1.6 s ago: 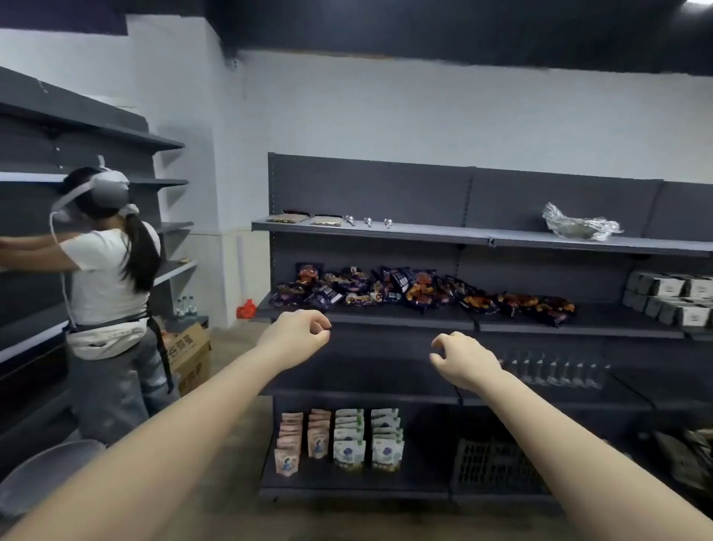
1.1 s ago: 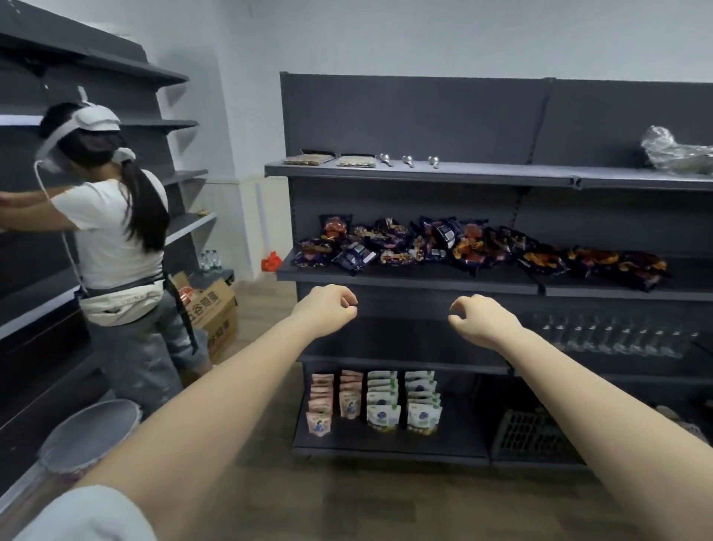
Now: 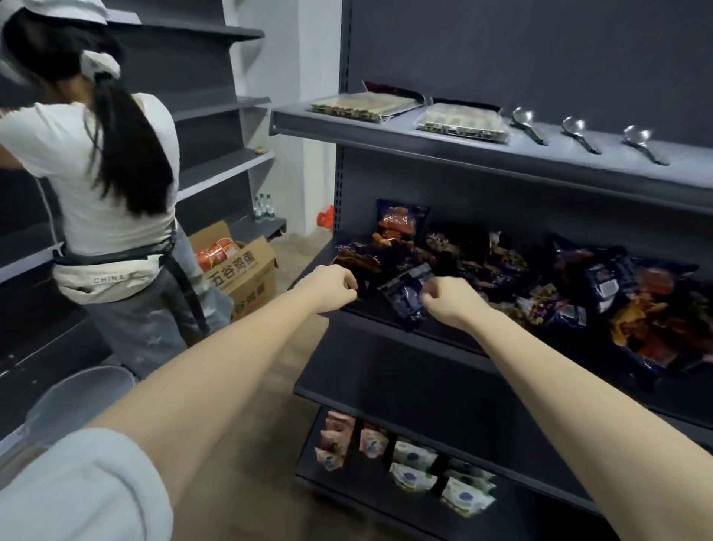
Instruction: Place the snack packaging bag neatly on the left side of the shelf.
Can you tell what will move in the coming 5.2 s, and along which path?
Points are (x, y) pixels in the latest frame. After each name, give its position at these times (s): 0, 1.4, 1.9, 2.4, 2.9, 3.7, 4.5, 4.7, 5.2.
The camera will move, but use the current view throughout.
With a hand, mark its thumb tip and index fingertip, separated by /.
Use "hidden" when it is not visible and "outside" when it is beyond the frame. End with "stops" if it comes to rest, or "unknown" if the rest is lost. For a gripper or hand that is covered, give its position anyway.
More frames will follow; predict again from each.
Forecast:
dark blue chip bag: (373, 252) (350, 237) (331, 212) (307, 194) (335, 202) (343, 207) (337, 198) (332, 186) (332, 186)
left hand: (355, 290)/(358, 287) (355, 246)/(354, 240) (337, 208)/(332, 204) (337, 189)/(344, 183) (338, 223)/(326, 191) (346, 232)/(339, 214) (343, 233)/(337, 211) (347, 236)/(355, 213) (359, 245)/(367, 227)
right hand: (425, 293)/(424, 301) (352, 262)/(372, 242) (351, 215)/(359, 212) (327, 216)/(334, 207) (348, 221)/(360, 220) (367, 229)/(389, 220) (361, 235)/(382, 227) (360, 239)/(370, 219) (366, 243)/(379, 228)

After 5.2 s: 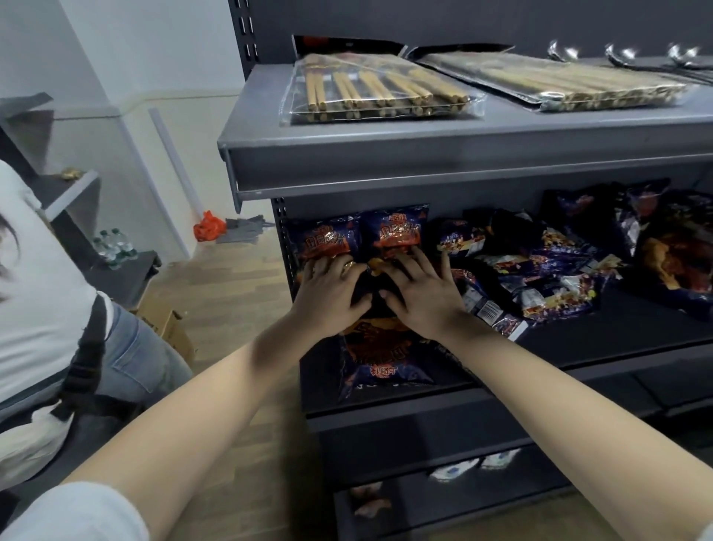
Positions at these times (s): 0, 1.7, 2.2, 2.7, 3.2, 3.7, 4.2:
dark blue chip bag: (380, 357) (370, 363) (356, 328) (343, 294) (350, 276) (333, 273) (335, 280)
left hand: (371, 295)/(362, 263) (357, 394)/(375, 347) unknown
right hand: (382, 290)/(382, 259) (388, 329)/(383, 295) unknown

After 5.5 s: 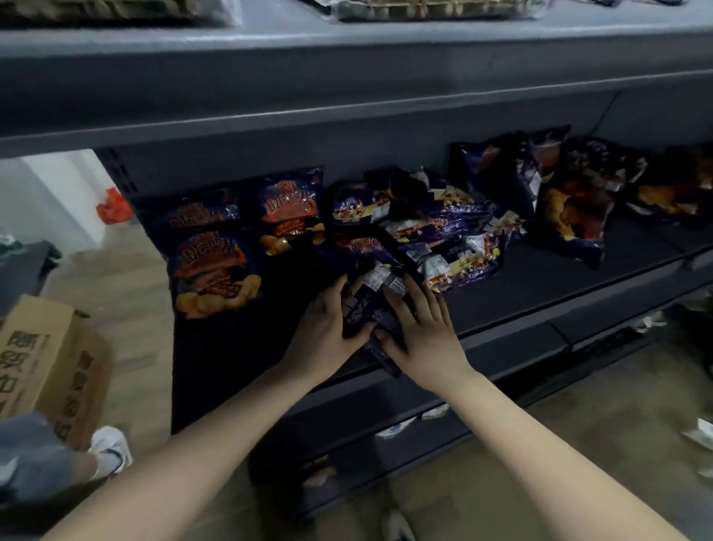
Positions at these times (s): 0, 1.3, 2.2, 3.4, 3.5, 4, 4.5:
dark blue chip bag: (377, 307) (420, 289) (258, 428) (241, 307) (236, 310) (213, 310) (212, 301)
left hand: (375, 323)/(343, 272) (386, 308)/(379, 283) (133, 335)/(119, 321) (197, 335)/(164, 314) (218, 362)/(186, 318) (236, 400)/(228, 358) (243, 382)/(232, 331)
right hand: (377, 329)/(387, 291) (436, 280)/(426, 250) (278, 403)/(242, 367) (270, 318)/(277, 288) (267, 318)/(275, 284) (245, 323)/(265, 273) (254, 308)/(269, 273)

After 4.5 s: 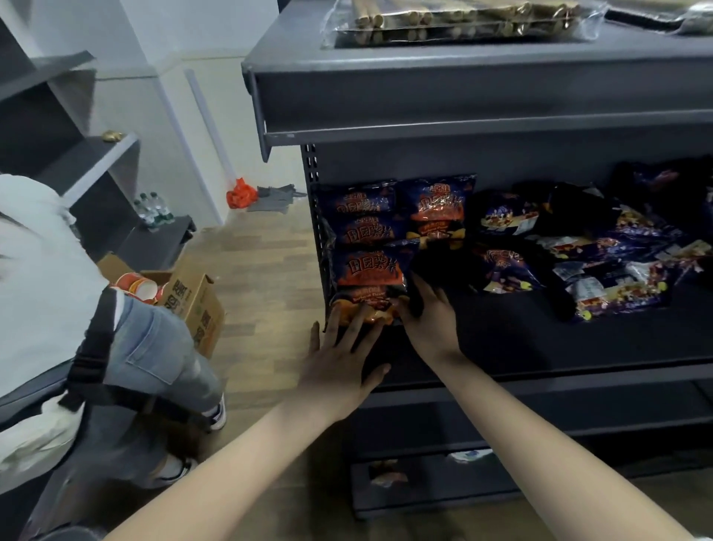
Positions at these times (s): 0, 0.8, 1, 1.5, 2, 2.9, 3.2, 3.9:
dark blue chip bag: (505, 269) (505, 269) (505, 269) (510, 274) (527, 277) (509, 321) (530, 322) (500, 374)
left hand: (388, 361)/(381, 313) (495, 294)/(511, 238) (486, 289)/(507, 237) (473, 306)/(485, 254) (504, 293)/(496, 246) (532, 375)/(488, 310) (526, 358)/(546, 329) (501, 371)/(469, 326)
right hand: (398, 297)/(414, 267) (514, 307)/(522, 257) (528, 307)/(535, 260) (545, 325)/(540, 286) (562, 317)/(557, 249) (520, 318)/(505, 302) (525, 320)/(512, 320) (511, 380)/(484, 336)

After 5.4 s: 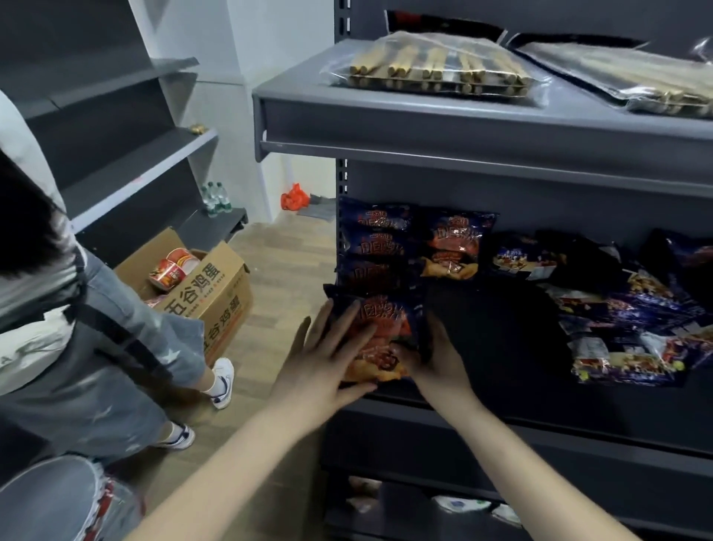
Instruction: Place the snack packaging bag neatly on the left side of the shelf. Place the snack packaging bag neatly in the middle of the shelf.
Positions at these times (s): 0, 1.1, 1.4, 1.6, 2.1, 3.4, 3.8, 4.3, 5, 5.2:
dark blue chip bag: (637, 281) (637, 281) (637, 281) (637, 281) (637, 281) (698, 286) (524, 337) (510, 357) (467, 301) (459, 286)
left hand: (373, 384)/(371, 322) (367, 381)/(373, 324) (375, 387)/(403, 325) (425, 378)/(448, 315) (531, 338)/(548, 279) (649, 281)/(650, 250) (510, 320)/(491, 278) (495, 343)/(478, 298) (504, 434)/(494, 393) (502, 434)/(494, 392)
right hand: (391, 341)/(414, 301) (388, 351)/(412, 324) (413, 346)/(425, 315) (457, 340)/(460, 309) (582, 340)/(591, 311) (687, 363)/(703, 333) (566, 353)/(530, 337) (523, 364)/(509, 339) (474, 307)/(479, 291) (465, 293)/(474, 277)

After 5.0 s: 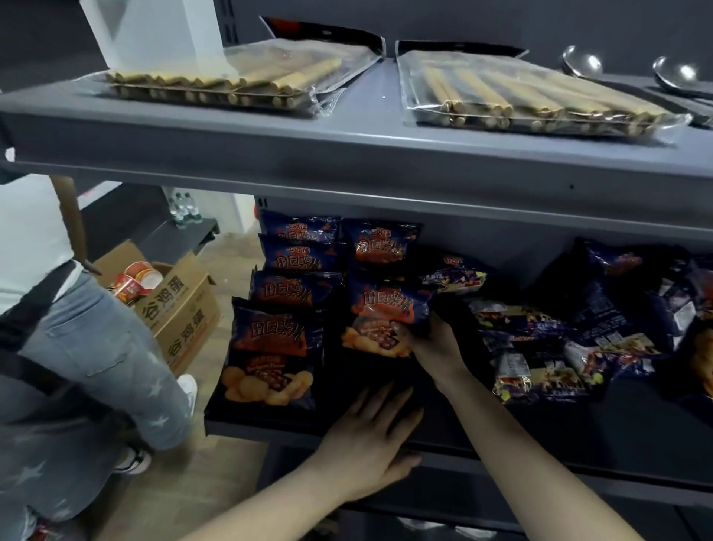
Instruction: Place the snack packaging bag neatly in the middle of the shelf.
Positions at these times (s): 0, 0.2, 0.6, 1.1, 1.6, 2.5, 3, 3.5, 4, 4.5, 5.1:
dark blue chip bag: (385, 317) (382, 301) (380, 292) (381, 289) (382, 277) stops
dark blue chip bag: (516, 319) (516, 319) (516, 319) (516, 319) (516, 319) (537, 301) (472, 354) (431, 440) (411, 342) (382, 320) (380, 310)
left hand: (414, 460)/(411, 414) (413, 460)/(412, 413) (416, 458)/(414, 411) (416, 458)/(413, 413) (458, 381)/(453, 341) (535, 302)/(535, 265) (458, 312)/(470, 304) (415, 393)/(408, 371) (423, 442)/(424, 417) (425, 435)/(418, 388) (427, 433)/(413, 377)
right hand: (393, 323)/(401, 306) (387, 307)/(401, 290) (385, 299)/(412, 277) (398, 314)/(429, 279) (451, 317)/(478, 262) (564, 406)/(589, 349) (567, 349)/(554, 290) (444, 441)/(430, 398) (428, 351)/(429, 326) (392, 328)/(412, 301) (389, 323)/(413, 307)

